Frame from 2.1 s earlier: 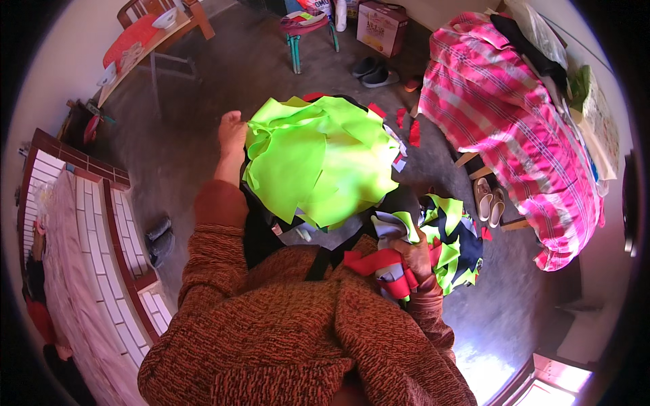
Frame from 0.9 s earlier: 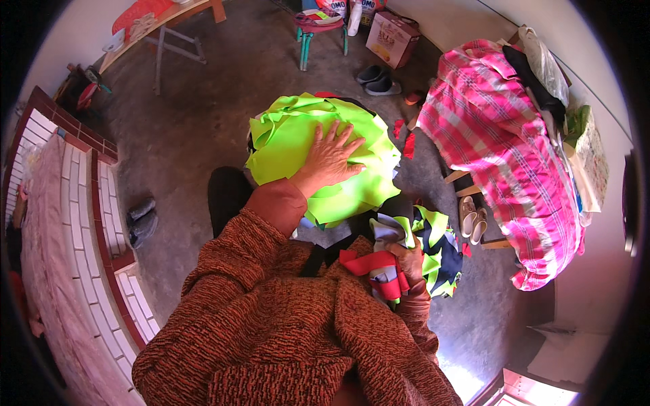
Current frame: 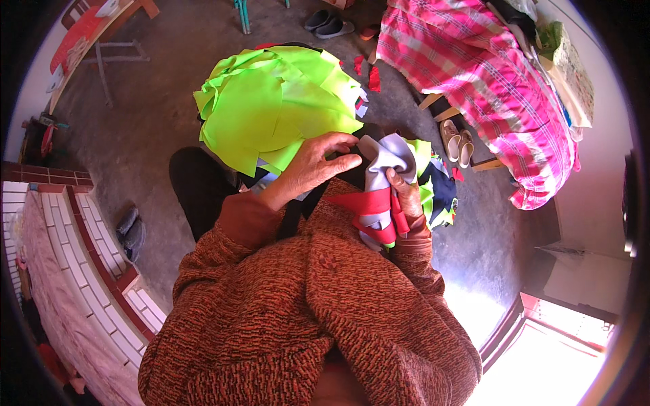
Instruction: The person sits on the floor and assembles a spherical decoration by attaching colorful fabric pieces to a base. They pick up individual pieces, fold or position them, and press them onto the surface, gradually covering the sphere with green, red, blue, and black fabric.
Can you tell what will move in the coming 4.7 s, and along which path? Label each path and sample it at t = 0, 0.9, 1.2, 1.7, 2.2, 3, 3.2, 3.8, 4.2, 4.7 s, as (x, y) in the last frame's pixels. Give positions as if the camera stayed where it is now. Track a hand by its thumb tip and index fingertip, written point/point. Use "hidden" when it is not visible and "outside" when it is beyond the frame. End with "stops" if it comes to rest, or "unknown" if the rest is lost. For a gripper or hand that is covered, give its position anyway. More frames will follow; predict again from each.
light gray fabric piece: (386, 159) (368, 169) (368, 168) (367, 178) (356, 178) (354, 183) (364, 159) (298, 83) (261, 89) (260, 116)
light gray fabric piece: hidden hidden hidden hidden hidden hidden (366, 235) (387, 220) (393, 220) (395, 220)
long red fabric strip: (370, 204) (367, 209) (369, 210) (370, 206) (368, 203) (366, 206) (371, 195) (386, 198) (389, 200) (392, 199)
left hand: (357, 162)/(355, 142) (345, 149)/(342, 155) (341, 144)/(340, 151) (357, 168)/(354, 143) (349, 170)/(346, 146) (350, 183)/(349, 178) (344, 159)/(344, 153) (283, 73)/(286, 59) (222, 92)/(220, 83) (222, 123)/(211, 110)
right hand: (389, 169)/(388, 150) (396, 170)/(387, 157) (400, 163)/(386, 155) (421, 166)/(401, 154) (429, 179)/(418, 166) (402, 167)/(400, 161) (432, 169)/(427, 169) (419, 178)/(412, 183) (405, 169)/(398, 173) (399, 161)/(392, 164)

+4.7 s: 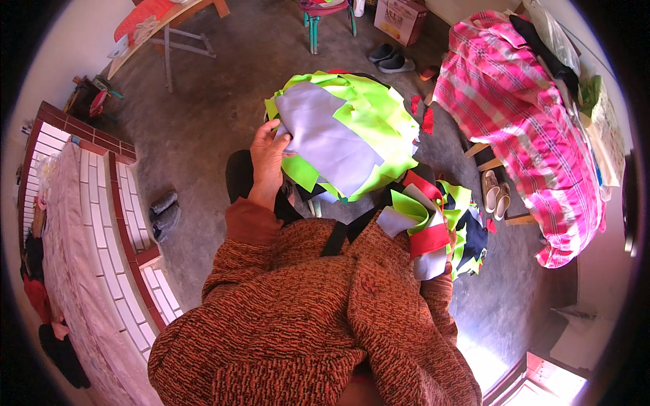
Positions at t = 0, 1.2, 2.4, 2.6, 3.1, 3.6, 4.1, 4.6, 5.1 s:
light gray fabric piece: (428, 259) (426, 262) (419, 260) (414, 237) (402, 207) (405, 196) (409, 203) (410, 206) (402, 202)
long red fabric strip: (429, 239) (429, 240) (425, 237) (433, 235) (408, 220) (432, 222) (427, 225) (437, 244) (400, 237)
neon green fabric piece: (408, 208) (409, 210) hidden hidden hidden (390, 215) (390, 220) (392, 222) (406, 223)
left hand: (289, 135)/(280, 120) (316, 133)/(306, 118) (403, 217)/(418, 212) (395, 203)/(410, 199) (391, 186)/(397, 182) (390, 186)/(397, 184) (387, 184)/(395, 182) (388, 184)/(398, 186) (393, 186)/(408, 190)
right hand: (441, 204)/(435, 206) (443, 205)/(438, 203) (469, 227)/(458, 222) (486, 230)/(481, 218) (435, 214)/(433, 204) (451, 218)/(447, 211) (426, 225)/(432, 222) (449, 236)/(443, 236) (396, 238)/(414, 221)

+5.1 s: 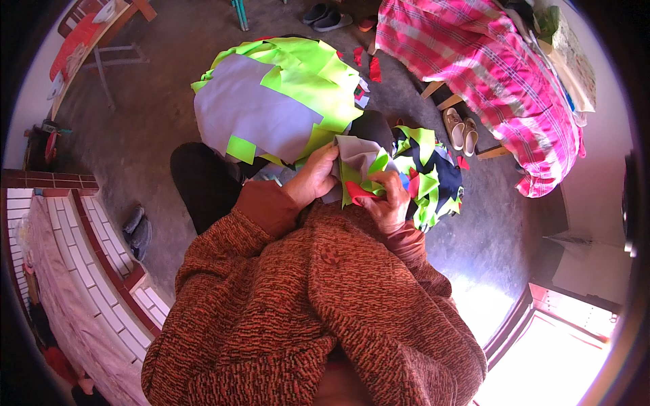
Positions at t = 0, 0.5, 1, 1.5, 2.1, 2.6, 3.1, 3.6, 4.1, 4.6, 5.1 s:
light gray fabric piece: (355, 155) (362, 154) (363, 163) (348, 143) (243, 85) (263, 83) (258, 44) (264, 51) (253, 53) (263, 60) (263, 62)
long red fabric strip: (360, 193) (358, 189) (367, 184) (370, 187) stops
neon green fabric piece: (364, 177) (367, 177) (368, 172) (370, 168) stops
blue fabric piece: (404, 182) (402, 194) (407, 205) hidden hidden hidden hidden hidden hidden hidden hidden
left hand: (342, 140)/(359, 141) (359, 156)/(366, 153) (363, 163)/(369, 166) (330, 122)/(340, 115) (225, 107)/(210, 103) (265, 98)/(259, 86) (274, 16)/(269, 18) (216, 38)/(214, 39) (200, 36)/(200, 36) (225, 64)/(226, 64) (234, 70)/(230, 74)
right hand: (356, 194)/(370, 173) (351, 187)/(373, 159) (366, 177)/(372, 169) (369, 177)/(372, 175) (375, 175)/(375, 175) (374, 176)/(376, 174) (371, 176)/(372, 173) (372, 175)/(372, 173) stops

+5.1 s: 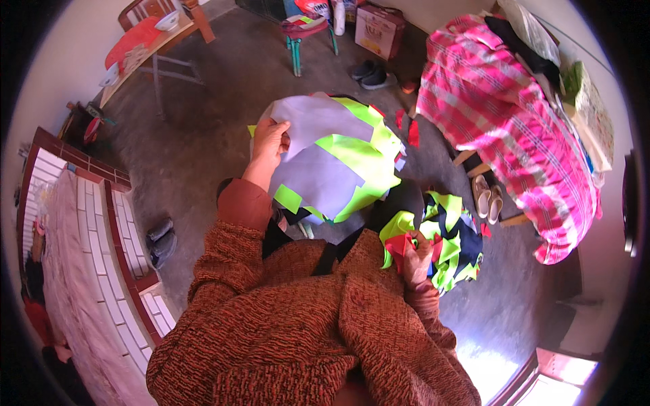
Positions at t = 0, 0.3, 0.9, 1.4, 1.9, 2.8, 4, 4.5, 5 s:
light gray fabric piece: (317, 120) (288, 122) stops
long red fabric strip: (399, 247) (395, 245) (401, 244) (401, 244) (396, 248) (410, 246) (401, 246) (411, 242) (425, 245)
neon green fabric piece: (397, 225) (394, 223) (398, 219) (384, 211) (388, 214) (393, 207) (352, 114) (339, 111) (339, 111)
neon green fabric piece: hidden hidden hidden (412, 227) (408, 227) (401, 228) (394, 230) (401, 230) (413, 235)
left hand: (288, 120)/(283, 123) (278, 149)/(258, 138) (390, 227)/(395, 218) (376, 196)/(382, 198) (378, 203)/(383, 204) (360, 198)/(372, 191) (325, 117)/(331, 115) (390, 216)/(391, 206) (396, 236)/(395, 230)
right hand: (403, 238)/(403, 234) (398, 237)/(399, 233) (406, 235)/(402, 231) (409, 233)/(406, 228) (402, 238)/(404, 224) (419, 235)/(417, 228) (409, 234)/(409, 230) (423, 232)/(419, 227) (440, 235)/(429, 226)

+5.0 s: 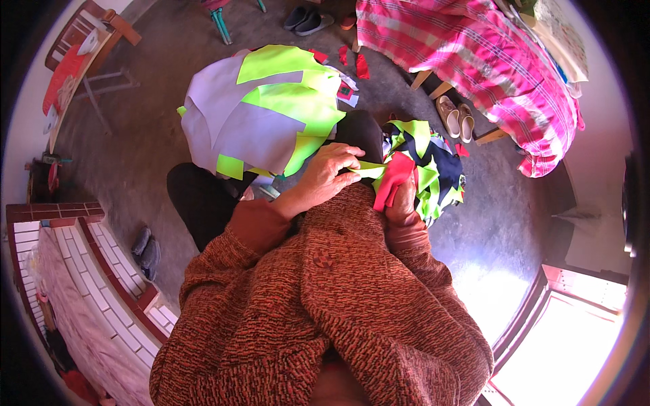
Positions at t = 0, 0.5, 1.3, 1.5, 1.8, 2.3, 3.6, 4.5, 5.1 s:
long red fabric strip: (394, 179) (397, 179) (394, 178) (394, 178) (394, 179) (395, 179) (369, 173) (301, 144) (280, 147)
neon green fabric piece: (369, 171) (313, 137) (287, 87) (298, 89) (300, 82) (287, 85) stops
left hand: (358, 175)/(354, 169) (308, 126)/(311, 120) (275, 100)/(277, 91) (294, 98)/(300, 88) (304, 80)/(298, 79) (309, 117)/(315, 101) (363, 172)/(362, 165) (245, 117)/(244, 114) (191, 122)/(191, 121)
right hand: (409, 164)/(394, 157) (409, 168)/(395, 163) (406, 167)/(393, 163) (405, 166)/(395, 162) (406, 165)/(397, 162) (406, 168)/(394, 163) (369, 165)/(376, 158) (355, 187)/(359, 166) (372, 183)/(374, 179)

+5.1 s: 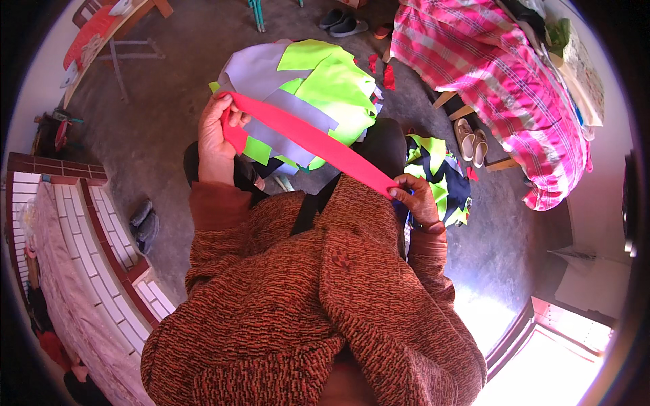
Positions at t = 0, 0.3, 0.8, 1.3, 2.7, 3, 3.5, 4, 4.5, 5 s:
long red fabric strip: (310, 140) (300, 144) (304, 146) (352, 170) (311, 85) (297, 108) (282, 113) (302, 112) (270, 115) (273, 118)
blue fabric piece: hidden (410, 213) (409, 203) (385, 202) stops
left hand: (225, 98)/(226, 98) (199, 102)/(201, 104) (191, 108)/(188, 104) (348, 170)/(360, 149) (284, 77)/(292, 74) (252, 108)/(257, 107) (227, 107)/(231, 107) (275, 102)/(274, 87) (326, 116)/(326, 109) (333, 125)/(333, 108)
right hand: (390, 191)/(393, 187) (392, 200)/(394, 191) (407, 189)/(403, 185) (380, 181)/(372, 173) (378, 182)/(376, 181) stops

